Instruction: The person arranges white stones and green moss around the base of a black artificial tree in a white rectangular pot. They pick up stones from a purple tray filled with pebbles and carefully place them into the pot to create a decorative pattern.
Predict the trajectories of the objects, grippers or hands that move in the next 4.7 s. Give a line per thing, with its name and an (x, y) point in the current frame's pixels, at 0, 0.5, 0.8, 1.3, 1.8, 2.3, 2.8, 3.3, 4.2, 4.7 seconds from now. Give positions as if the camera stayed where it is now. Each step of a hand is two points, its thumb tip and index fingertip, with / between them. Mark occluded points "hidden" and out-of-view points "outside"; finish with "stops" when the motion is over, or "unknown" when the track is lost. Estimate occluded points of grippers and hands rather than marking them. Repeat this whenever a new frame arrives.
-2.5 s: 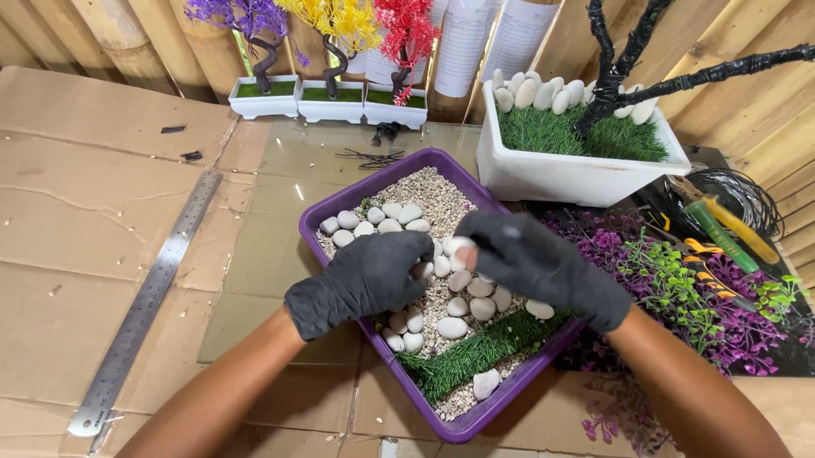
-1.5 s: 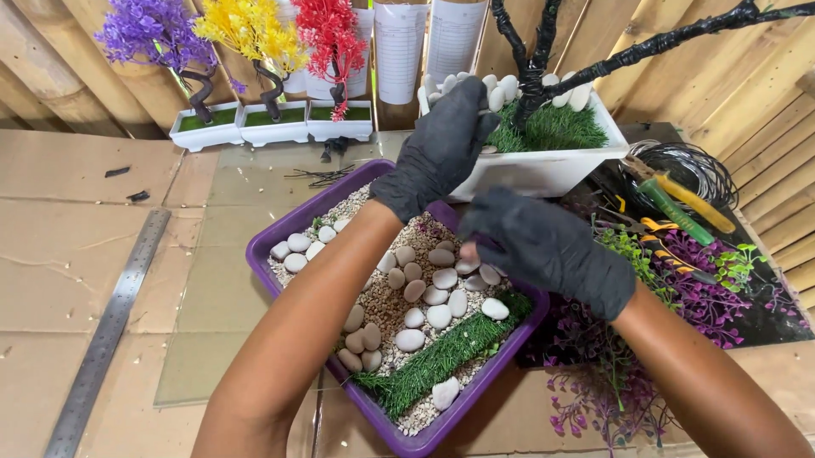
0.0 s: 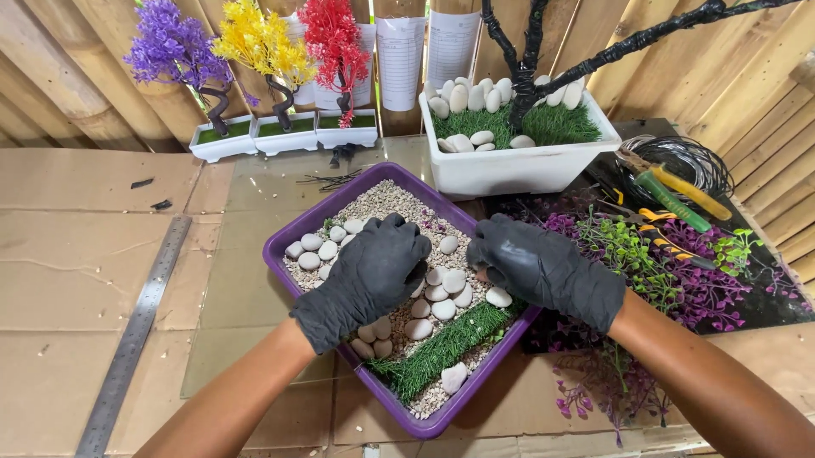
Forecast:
handful of white stones: hidden hidden (328, 257) hidden hidden hidden (312, 277) (310, 279) (308, 282) (307, 259)
left hand: (437, 268)/(428, 248) (370, 288)/(376, 249) (335, 273)/(346, 239) (333, 271)/(330, 249) (340, 262)/(329, 220) (317, 248)/(321, 212) (339, 292)/(342, 263) (347, 285)/(343, 275) (340, 277)/(343, 270) (332, 264)/(325, 234)
right hand: (481, 279)/(479, 267) (465, 291)/(444, 272) (464, 279)/(448, 246) (372, 250)/(355, 232) (362, 224)/(353, 205) (366, 223)/(358, 214) (374, 292)/(367, 268) (377, 266)/(372, 235) (394, 280)/(391, 253) (370, 289)/(355, 267)

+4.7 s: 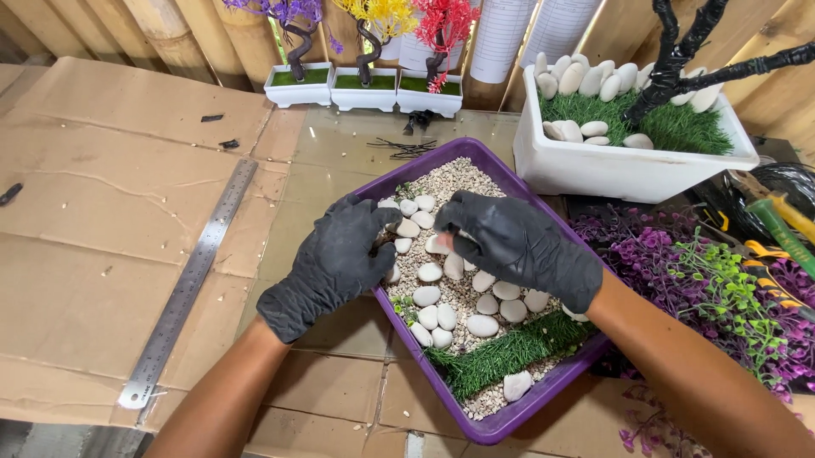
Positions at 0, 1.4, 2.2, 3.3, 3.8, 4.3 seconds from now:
handful of white stones: (385, 234) (408, 236) (616, 123) (612, 134) stops
left hand: (398, 240)/(396, 208) (409, 231)/(414, 226) (602, 97)/(591, 92) (618, 160)/(631, 90) (454, 201)/(460, 188) (438, 261)/(424, 243)
right hand: (436, 275)/(422, 249) (513, 193)/(501, 171) (635, 137)/(644, 97) (508, 294)/(479, 271) (504, 256)/(470, 253) (557, 215)/(546, 184)

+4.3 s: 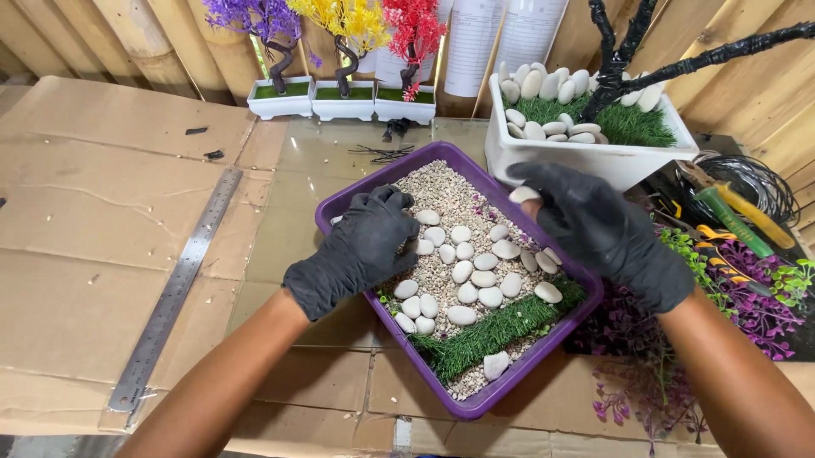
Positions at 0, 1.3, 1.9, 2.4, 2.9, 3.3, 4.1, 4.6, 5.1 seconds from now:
white oval stone: (523, 195) (610, 135) (610, 135) (610, 135) (610, 135) (610, 135) (610, 133) (675, 91) (677, 87)
left hand: (420, 255)/(407, 239) (395, 200)/(417, 197) (391, 232)/(392, 215) (419, 300)/(419, 273) (448, 306)/(457, 274) (458, 304)/(458, 289) (524, 130)/(532, 109) (527, 121)/(534, 100) (529, 120)/(541, 100)
right hand: (526, 204)/(515, 177) (491, 327)/(479, 299) (461, 305)/(437, 291) (476, 300)/(461, 272) (504, 286)/(495, 266) (512, 298)/(506, 259) (611, 135)/(616, 124) (672, 86)/(678, 81) (678, 72)/(687, 81)

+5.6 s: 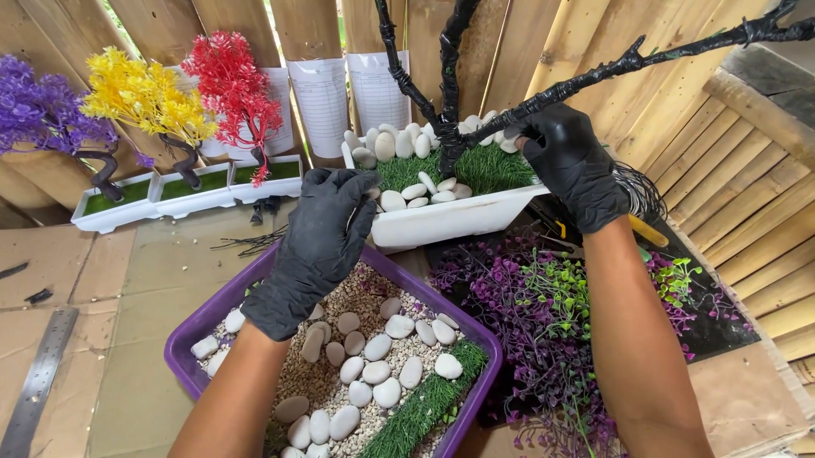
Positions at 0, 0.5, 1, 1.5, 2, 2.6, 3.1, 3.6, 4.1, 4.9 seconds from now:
left hand: (377, 200)/(385, 177) (375, 202)/(384, 177) (373, 189)/(381, 175) (352, 142)/(355, 141) (365, 155)/(365, 143) (391, 157)/(370, 145) (373, 159)/(363, 149) (368, 160)/(366, 148) (365, 161)/(363, 143) (422, 193)/(411, 190)
right hand: (511, 135)/(516, 131) (508, 143)/(524, 134) (509, 147)/(527, 134) (510, 136)/(529, 123) (498, 141)/(517, 126) (497, 143)/(520, 130) (498, 142)/(519, 130) (499, 145)/(521, 131) (497, 145)/(520, 130) (492, 177)/(508, 181)

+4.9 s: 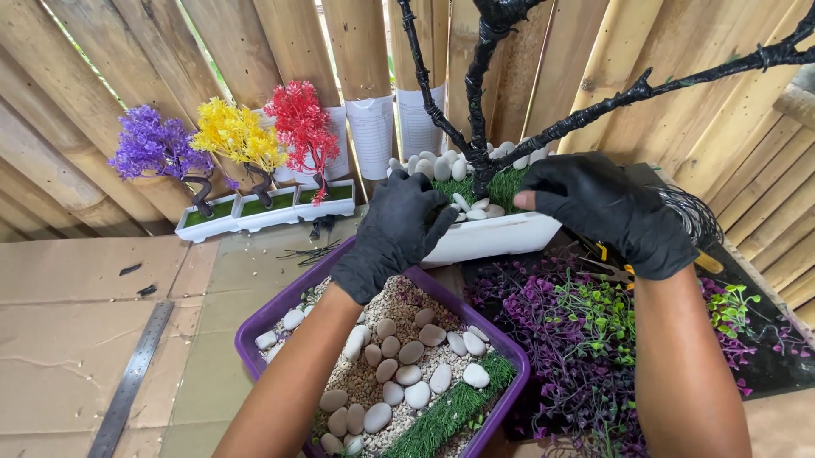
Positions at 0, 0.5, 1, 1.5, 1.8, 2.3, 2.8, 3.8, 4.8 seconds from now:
left hand: (453, 212)/(443, 209) (431, 179)/(424, 176) (426, 165)/(412, 149) (432, 166)/(411, 158) (420, 177)/(409, 169) (425, 174)/(417, 164) (466, 215)/(463, 204) (456, 186)/(444, 178) (480, 216)/(479, 191)
right hand: (513, 197)/(531, 201) (473, 205)/(472, 201) (468, 204)/(473, 198) (470, 205)/(474, 199) (466, 208)/(468, 197) (463, 207)/(464, 194) (464, 211)/(467, 183) (472, 191)/(471, 183) (517, 150)/(533, 130)

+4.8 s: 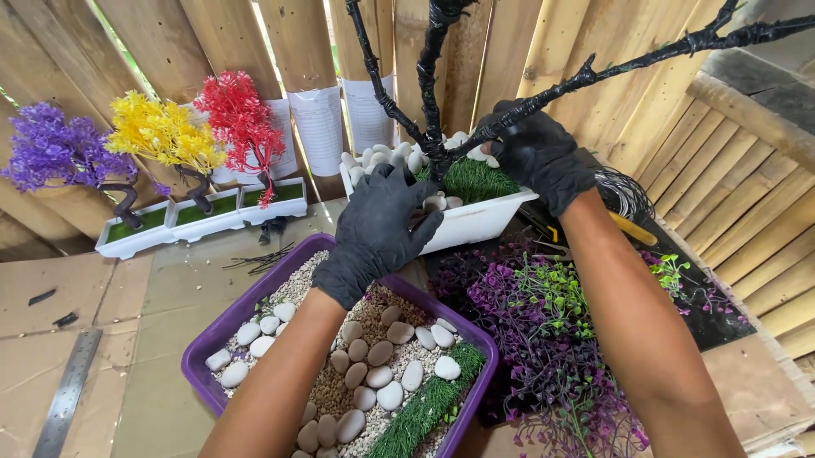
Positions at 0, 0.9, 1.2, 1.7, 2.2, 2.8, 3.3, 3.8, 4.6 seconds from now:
white rounded stone: hidden hidden (437, 204) (426, 200) (430, 204) hidden hidden (452, 190) hidden
left hand: (443, 210)/(440, 184) (439, 211)/(437, 182) (431, 209)/(432, 191) (413, 187)/(408, 180) (411, 197)/(408, 184) (421, 206)/(426, 184) (418, 207)/(416, 167) (425, 211)/(427, 180) (425, 205)/(423, 179)
right hand: (470, 141)/(484, 121) (469, 158)/(481, 142) (443, 205)/(447, 196) (454, 196)/(453, 194) (433, 199)/(439, 197) (421, 203)/(430, 193) (422, 208)/(427, 196) (448, 188)/(456, 181) (456, 150)/(470, 133)

